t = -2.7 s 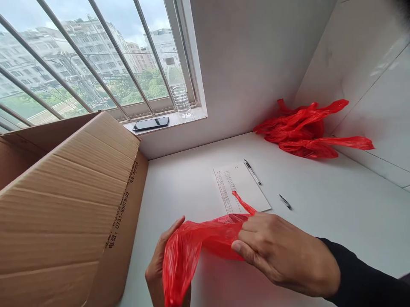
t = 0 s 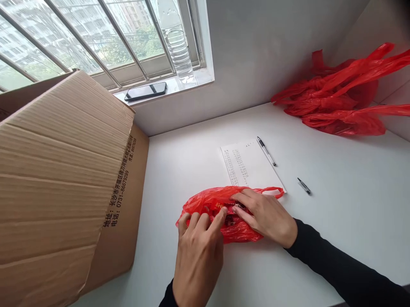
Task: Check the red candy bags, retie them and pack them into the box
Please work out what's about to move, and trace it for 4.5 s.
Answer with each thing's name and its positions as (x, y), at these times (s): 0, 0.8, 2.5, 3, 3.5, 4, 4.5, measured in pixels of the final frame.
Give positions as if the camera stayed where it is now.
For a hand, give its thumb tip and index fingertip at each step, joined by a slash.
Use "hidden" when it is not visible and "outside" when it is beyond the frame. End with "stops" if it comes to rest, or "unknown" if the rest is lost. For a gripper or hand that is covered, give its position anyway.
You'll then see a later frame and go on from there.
red plastic candy bag: (221, 213) (230, 221) (241, 219) (245, 241) (244, 280) (250, 266) (252, 295)
left hand: (210, 228)/(225, 215) (227, 243)/(242, 233) unknown
right hand: (237, 206)/(232, 203) (260, 223)/(244, 214) (303, 228)/(292, 181) (362, 241)/(338, 215) (253, 275)/(252, 304) (288, 266)/(306, 268) unknown

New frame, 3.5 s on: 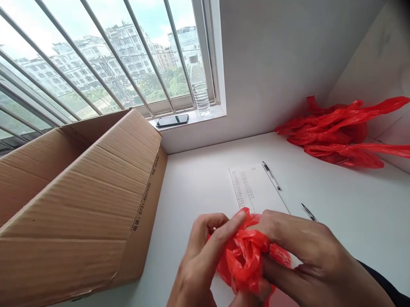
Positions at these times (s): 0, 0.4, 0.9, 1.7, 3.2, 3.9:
red plastic candy bag: (247, 254) (250, 243) (251, 256) (245, 230) (243, 258) (243, 245)
left hand: (241, 261)/(241, 215) (226, 251)/(225, 227) (236, 249)/(237, 260) unknown
right hand: (253, 253)/(251, 263) (275, 247)/(284, 245) (268, 264)/(270, 231) (228, 264)/(236, 241) (225, 218)/(212, 213) (256, 223)/(242, 213)

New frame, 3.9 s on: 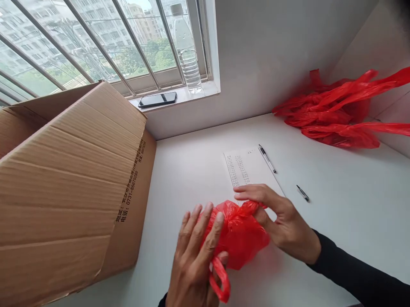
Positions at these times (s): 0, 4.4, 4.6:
red plastic candy bag: (340, 136) (354, 117) (309, 159)
right hand: (251, 211)/(237, 201) (353, 119)/(361, 116) (320, 157)/(323, 156)

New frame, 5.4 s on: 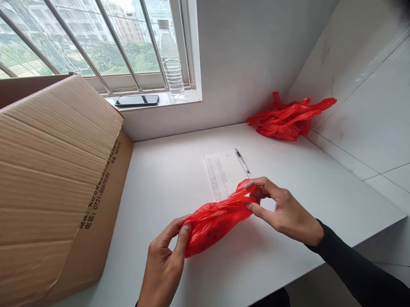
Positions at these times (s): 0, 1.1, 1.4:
left hand: (194, 226)/(198, 215) (201, 227)/(204, 223) (187, 222)/(184, 210)
right hand: (248, 206)/(243, 191) (242, 205)/(244, 211) (253, 196)/(248, 189)

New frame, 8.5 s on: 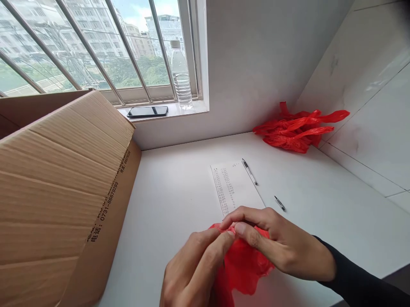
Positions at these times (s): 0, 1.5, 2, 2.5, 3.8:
red plastic candy bag: (242, 260) (244, 255) (245, 256) (241, 250) (235, 247)
right hand: (235, 228)/(218, 232) (252, 201)/(261, 216) (255, 196)/(262, 208) (245, 268)/(245, 261) (243, 255)/(231, 229)

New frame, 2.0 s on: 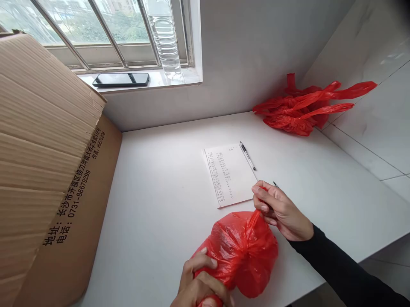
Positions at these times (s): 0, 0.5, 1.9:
red plastic candy bag: (242, 252) (238, 245) (230, 238)
right hand: (255, 185)/(262, 198) (242, 268)/(242, 257) (238, 247)/(226, 220)

